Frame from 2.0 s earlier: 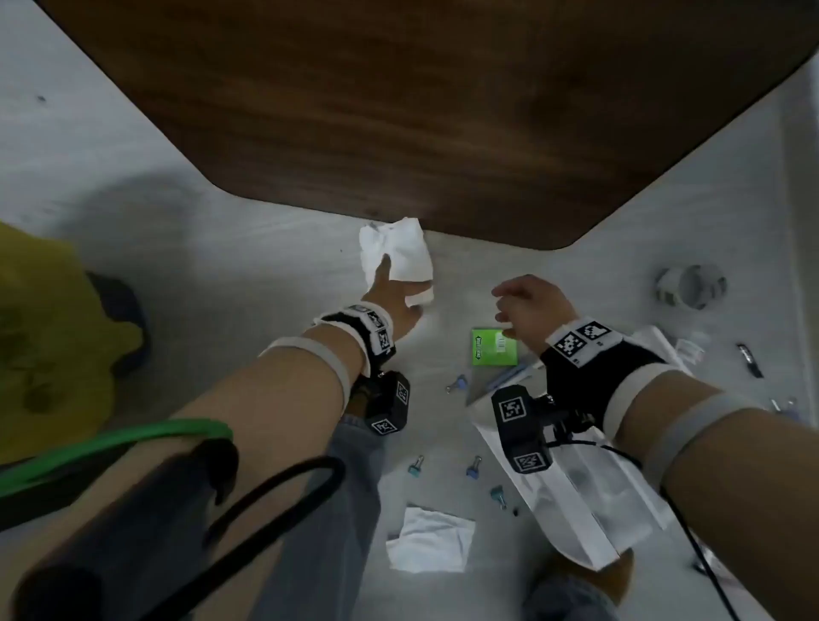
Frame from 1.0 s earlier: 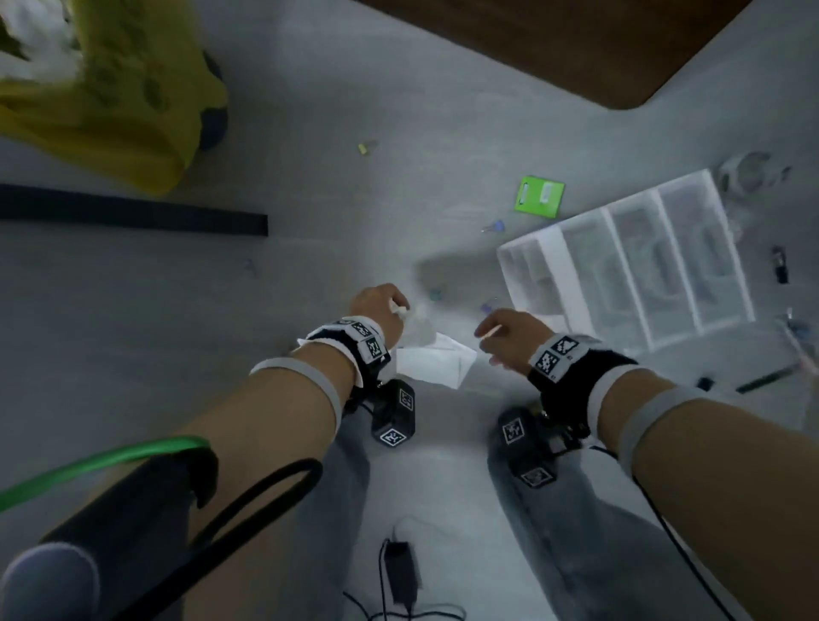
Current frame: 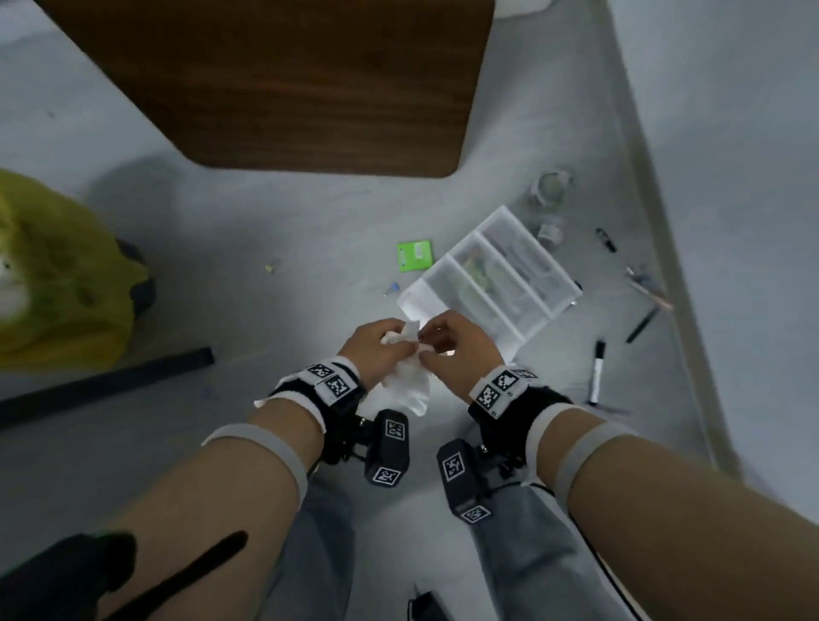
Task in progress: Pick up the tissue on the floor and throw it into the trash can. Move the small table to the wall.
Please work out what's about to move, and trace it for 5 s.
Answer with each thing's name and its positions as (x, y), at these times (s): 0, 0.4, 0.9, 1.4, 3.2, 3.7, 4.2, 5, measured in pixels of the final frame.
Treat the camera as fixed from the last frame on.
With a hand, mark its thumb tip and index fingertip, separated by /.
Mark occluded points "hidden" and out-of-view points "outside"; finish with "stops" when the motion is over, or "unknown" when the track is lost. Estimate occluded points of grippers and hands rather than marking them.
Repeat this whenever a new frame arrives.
white tissue: (394, 382) (459, 307) (507, 313) (521, 300) hidden hidden hidden hidden
white tissue: hidden hidden (512, 367) (535, 363) hidden hidden hidden hidden
small wooden table: (301, 77) (301, 77) (301, 77) (301, 77) (306, 67) (366, 129) (313, 118) (300, 83)
left hand: (420, 345)/(419, 345) (449, 285)/(484, 275) (508, 305)/(520, 297) (522, 291)/(535, 283) (143, 61)/(34, 20) (104, 54)/(83, 42) (56, 66)/(25, 60) outside
right hand: (420, 355)/(424, 338) (571, 338)/(555, 339) (515, 393)/(523, 366) (539, 371)/(540, 362) (379, 84)/(398, 81) unknown

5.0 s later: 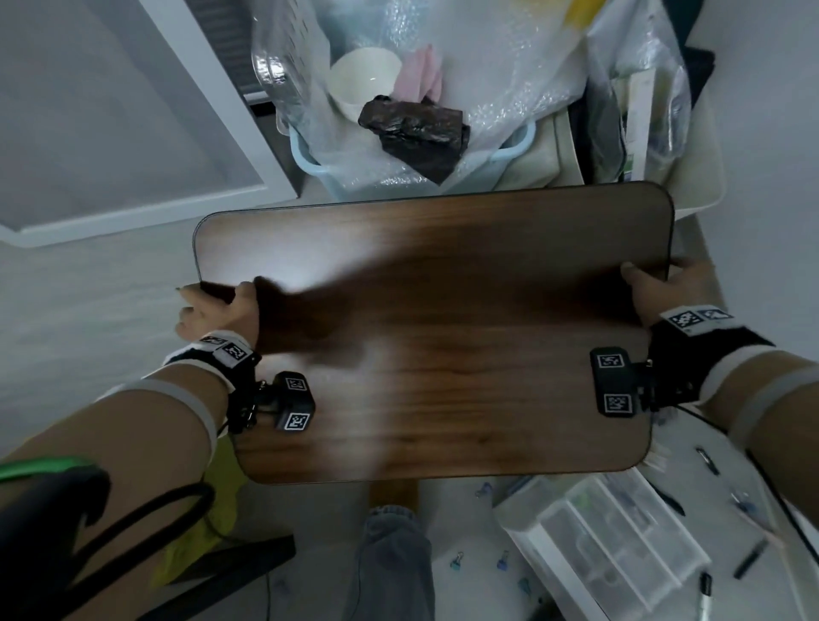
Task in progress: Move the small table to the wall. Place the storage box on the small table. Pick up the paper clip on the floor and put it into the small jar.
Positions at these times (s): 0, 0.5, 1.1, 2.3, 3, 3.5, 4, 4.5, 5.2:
small wooden table: (438, 333) (408, 279) (401, 238) (429, 286) stops
white plastic storage box with drawers: (604, 544) (604, 544) (604, 544) (630, 511) (533, 249) (377, 178) (371, 198) stops
teal binder clip: (457, 561) (457, 561) (457, 561) (457, 561) (457, 561) (457, 561) (457, 561) (457, 561) (452, 539)
left hand: (242, 284)/(201, 301) (261, 271)/(199, 249) (312, 341)/(251, 329) (656, 543)/(571, 493) (695, 324)/(674, 154) (425, 246)/(450, 154) (471, 420)/(457, 374) outside (465, 579)/(463, 553)
right hand: (631, 262)/(668, 263) (539, 243)/(571, 224) (560, 356)/(596, 338) (769, 519)/(765, 519) (689, 399)/(667, 390) (524, 345)/(521, 339) (662, 422)/(666, 438) outside (521, 603)/(526, 579)

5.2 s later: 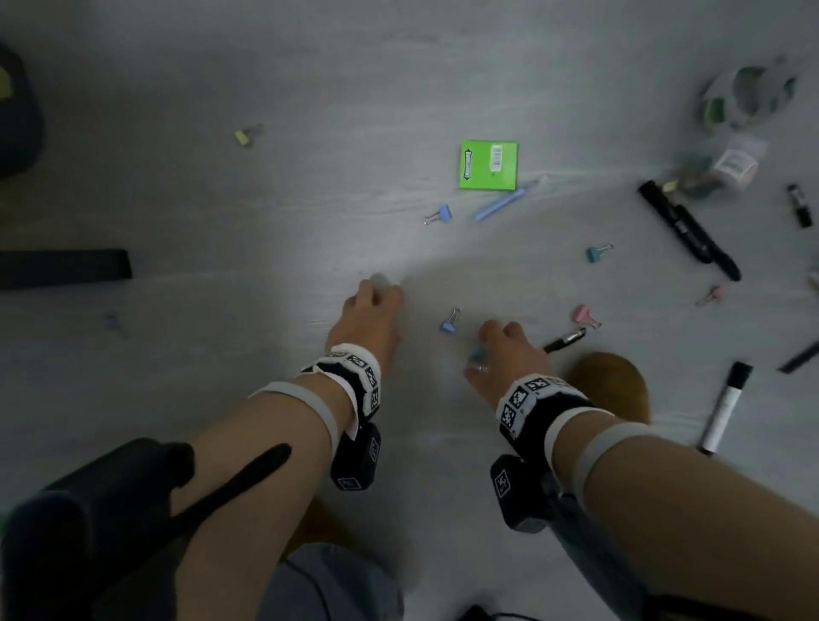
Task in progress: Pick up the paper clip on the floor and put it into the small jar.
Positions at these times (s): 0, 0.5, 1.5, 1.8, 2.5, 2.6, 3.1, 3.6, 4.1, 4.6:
blue binder clip: (448, 325) (450, 324) (596, 228) hidden hidden hidden hidden hidden hidden hidden
pink binder clip: (584, 315) (584, 315) (584, 315) (584, 315) (578, 287) (570, 275) (448, 222) (301, 159) hidden hidden
yellow binder clip: (243, 136) (243, 136) (243, 136) (243, 136) (243, 136) (243, 136) (243, 136) (243, 136) (248, 136) (259, 142)
left hand: (391, 334)/(394, 303) (449, 317)/(449, 302) (606, 216)/(628, 225) (558, 222)/(565, 233) (448, 230)/(430, 207) (454, 233)/(440, 208) (443, 196)/(425, 215) (268, 123)/(305, 150) (225, 135)/(233, 165) (245, 159)/(242, 139)
right hand: (469, 368)/(482, 342) (466, 352)/(477, 332) (639, 220)/(648, 216) (621, 295)/(629, 278) (567, 286)/(574, 266) (557, 277)/(562, 258) (463, 184)/(445, 192) (297, 170)/(267, 136) (335, 173)/(306, 156) (355, 213)/(326, 211)

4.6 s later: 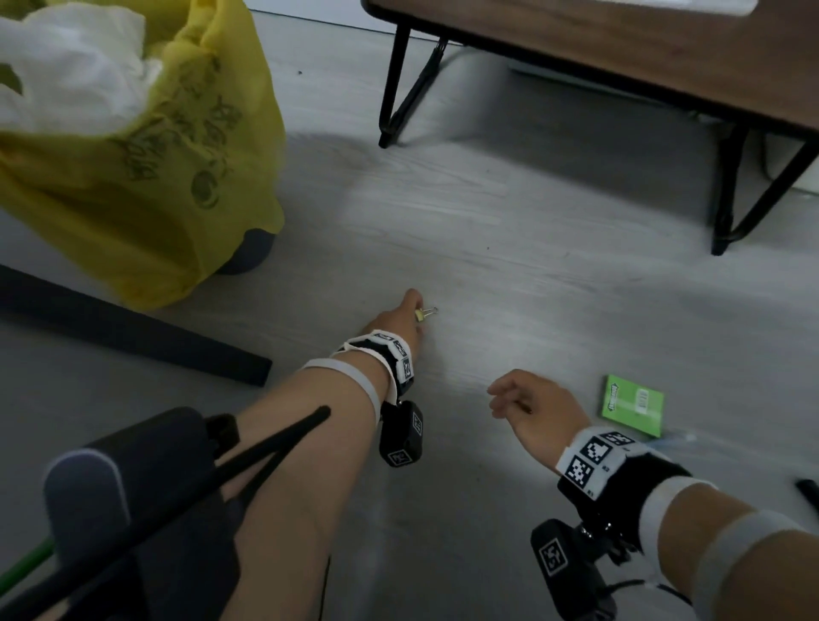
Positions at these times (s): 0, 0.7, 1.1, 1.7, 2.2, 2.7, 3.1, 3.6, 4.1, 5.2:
yellow binder clip: (422, 314) (437, 328) (350, 349) hidden hidden hidden hidden outside outside hidden
left hand: (414, 325)/(418, 310) (429, 337)/(424, 327) (351, 354)/(350, 366) (216, 427)/(198, 445) (267, 414)/(260, 424) (692, 442)/(661, 450) (801, 616)/(777, 605) (790, 566)/(775, 517) (774, 536)/(753, 519) (786, 514)/(768, 495)
right hand: (511, 408)/(488, 398) (515, 398)/(487, 395) (473, 385)/(451, 386) (358, 404)/(341, 413) (401, 395)/(385, 403) outside/(809, 459) outside outside outside outside

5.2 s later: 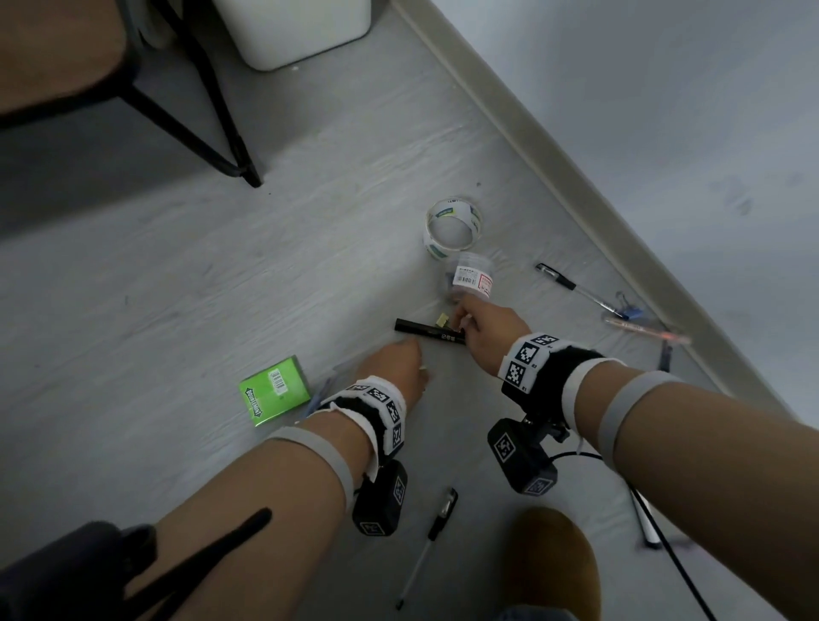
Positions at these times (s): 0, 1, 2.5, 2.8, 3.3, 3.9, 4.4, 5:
small clear jar with label: (471, 278) (471, 278) (471, 278) (471, 278) (471, 278) (471, 278) (463, 276) (395, 289)
clear round jar lid: (473, 262) (473, 262) (473, 262) (473, 262) (473, 262) (473, 262) (475, 262) (403, 275)
blue binder clip: (631, 311) (631, 311) (631, 311) (631, 311) (631, 311) (482, 315) hidden hidden
left hand: (425, 366)/(413, 359) (418, 312)/(416, 336) (443, 314)/(431, 305) (457, 321)/(444, 322) (444, 347)/(453, 352) (402, 321)/(419, 328) (388, 298)/(392, 325) (361, 299)/(382, 335)
right hand: (470, 320)/(454, 324) (534, 325)/(532, 314) (610, 325)/(629, 323) (603, 310)/(589, 318) (516, 339)/(512, 314) (482, 321)/(486, 317) (466, 287)/(489, 249) (374, 297)/(402, 261)

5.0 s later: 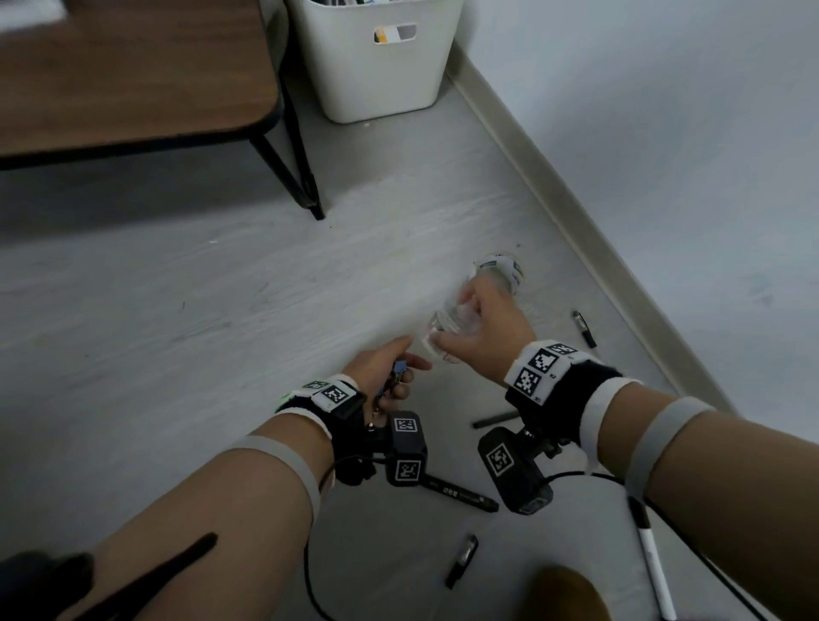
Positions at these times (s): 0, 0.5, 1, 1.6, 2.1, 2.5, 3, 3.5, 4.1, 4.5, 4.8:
small clear jar with label: (448, 329) (429, 329) (410, 329) (391, 331) (414, 336) (427, 356) (420, 350) (427, 344) (386, 346) (377, 371) (373, 363)
clear round jar lid: (459, 318) (439, 322) (420, 325) (451, 386) (440, 400) (440, 400) (440, 400) (440, 400) (440, 400) (439, 411) (423, 357)
left hand: (412, 334)/(427, 371) (409, 301)/(430, 355) (394, 296)/(422, 348) (370, 310)/(409, 360) (391, 305)/(423, 357) (368, 269)/(376, 293) (398, 267)/(414, 305) (402, 272)/(436, 286) (387, 307)/(397, 328) (365, 331)/(401, 364) (352, 331)/(391, 355)
right hand: (432, 334)/(461, 305) (400, 345)/(434, 301) (399, 360)/(411, 297) (435, 407)/(455, 353) (390, 373)/(408, 311) (402, 388)/(420, 339) (396, 373)/(414, 328) (401, 378)/(426, 330) (419, 403)/(424, 332) (445, 433)/(430, 375) (407, 363)/(435, 333)

